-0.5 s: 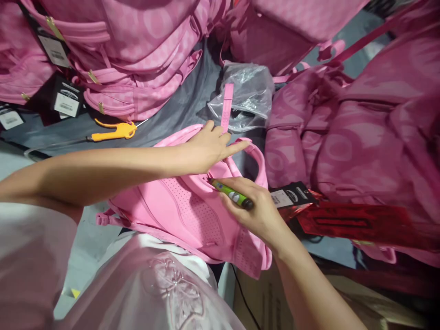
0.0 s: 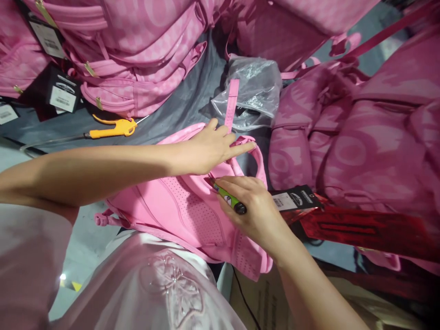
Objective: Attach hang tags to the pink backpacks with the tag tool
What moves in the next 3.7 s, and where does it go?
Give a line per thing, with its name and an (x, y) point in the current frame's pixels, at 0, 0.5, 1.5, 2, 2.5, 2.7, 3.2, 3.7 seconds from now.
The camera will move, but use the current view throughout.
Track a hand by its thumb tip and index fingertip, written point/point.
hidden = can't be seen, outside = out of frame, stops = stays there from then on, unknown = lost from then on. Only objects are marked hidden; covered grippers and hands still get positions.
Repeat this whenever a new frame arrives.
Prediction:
green tag tool: (229, 198) (224, 196) (210, 192) (208, 188) (208, 185) (206, 182) (203, 181) (204, 178)
left hand: (214, 157)/(253, 144) (217, 158)/(255, 145) (186, 166)/(234, 121) (186, 154)/(225, 129) (186, 149)/(223, 132) stops
right hand: (217, 193)/(210, 183) (215, 192)/(208, 184) (203, 190)/(201, 178) (200, 184)/(199, 172) (198, 179)/(195, 168) (196, 176)/(193, 165) stops

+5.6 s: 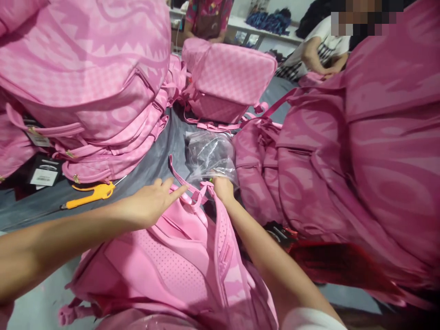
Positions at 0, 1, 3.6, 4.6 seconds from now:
green tag tool: hidden (216, 237) (215, 193) (206, 206)
pink backpack: (168, 266) (179, 262) hidden (222, 27)
clear plastic bag of tags: (210, 158) (210, 158) (210, 158) (212, 171)
left hand: (149, 202)/(187, 185) (159, 206)/(181, 180) unknown
right hand: (211, 182)/(210, 181) (202, 230)/(197, 228) (197, 192)/(175, 163) (214, 205)/(207, 192)

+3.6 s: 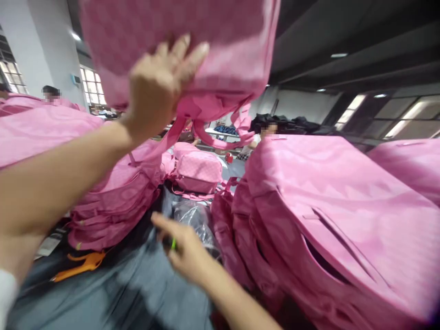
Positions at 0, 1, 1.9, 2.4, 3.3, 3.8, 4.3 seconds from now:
green tag tool: (173, 244) (190, 279) (191, 277) (196, 271) (186, 288) outside outside
pink backpack: (182, 50) (191, 147) stops
pink backpack: (117, 170) (117, 170) (117, 170) (117, 170) (115, 156) (89, 306) outside
clear plastic bag of tags: (194, 220) (192, 237) (194, 233) (194, 231) (184, 234) stops
left hand: (187, 78)/(198, 49) (193, 204)/(189, 202) (197, 202)/(198, 195) (199, 218)/(199, 213) (111, 169)/(100, 177) outside/(21, 276) unknown
right hand: (163, 244)/(152, 225) (197, 277)/(191, 262) (195, 278)/(193, 258) (196, 267)/(201, 248) (181, 291)/(180, 273) (158, 287)/(148, 288) outside/(174, 311)

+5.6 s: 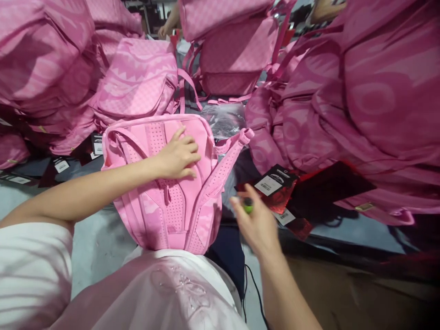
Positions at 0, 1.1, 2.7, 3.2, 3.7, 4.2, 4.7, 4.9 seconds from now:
green tag tool: (247, 206) (231, 181) (238, 197) (258, 233) (203, 206) (217, 211) (218, 186) (213, 178)
pink backpack: (165, 183) (160, 175) (159, 177) (168, 201) (193, 216) (195, 210) (193, 206) (190, 206)
left hand: (198, 175)/(192, 162) (200, 174)/(196, 177) (197, 179)/(190, 176) (192, 207)/(185, 203) (191, 170)/(206, 137) (196, 180)/(223, 153) (199, 169)/(220, 148) (202, 168)/(219, 146)
right hand: (230, 198)/(236, 185) (210, 172)/(213, 179) (218, 185)/(222, 182) (214, 201)/(224, 189) (194, 195)/(190, 185) (205, 208)/(205, 186) (206, 183)/(206, 179) (199, 180)/(197, 178)

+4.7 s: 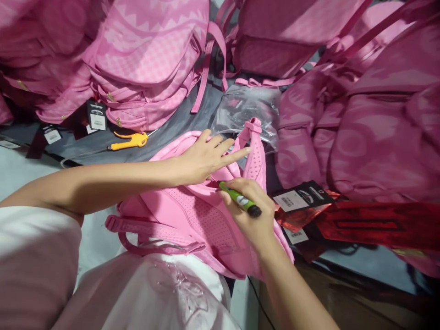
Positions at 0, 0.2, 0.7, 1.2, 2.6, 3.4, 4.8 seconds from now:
green tag tool: (241, 200) (235, 188) (237, 198) (229, 196) (226, 196) (206, 207) (199, 189)
pink backpack: (199, 209) (196, 207) (197, 203) (195, 202) (198, 208) (204, 222) (208, 220)
left hand: (215, 169)/(249, 148) (218, 168)/(248, 145) (212, 166)/(244, 137) (209, 160)/(245, 136) (202, 165)/(231, 133) (180, 177)/(218, 131) (174, 161)/(211, 136)
right hand: (225, 192)/(227, 188) (216, 188)/(214, 183) (220, 193)/(212, 184) (212, 190)/(209, 182) (212, 188)/(211, 182) (192, 200)/(188, 190) (188, 184)/(187, 175)

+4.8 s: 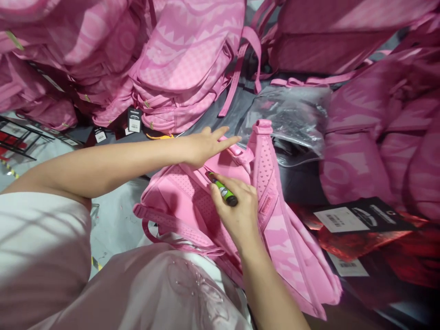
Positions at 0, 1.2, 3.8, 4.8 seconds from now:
green tag tool: (223, 190) (217, 186) hidden (254, 188)
pink backpack: (230, 225) (223, 217) (200, 207) (201, 221)
left hand: (200, 161)/(240, 138) (204, 157)/(239, 139) (234, 141)/(238, 123) (204, 176)/(217, 171)

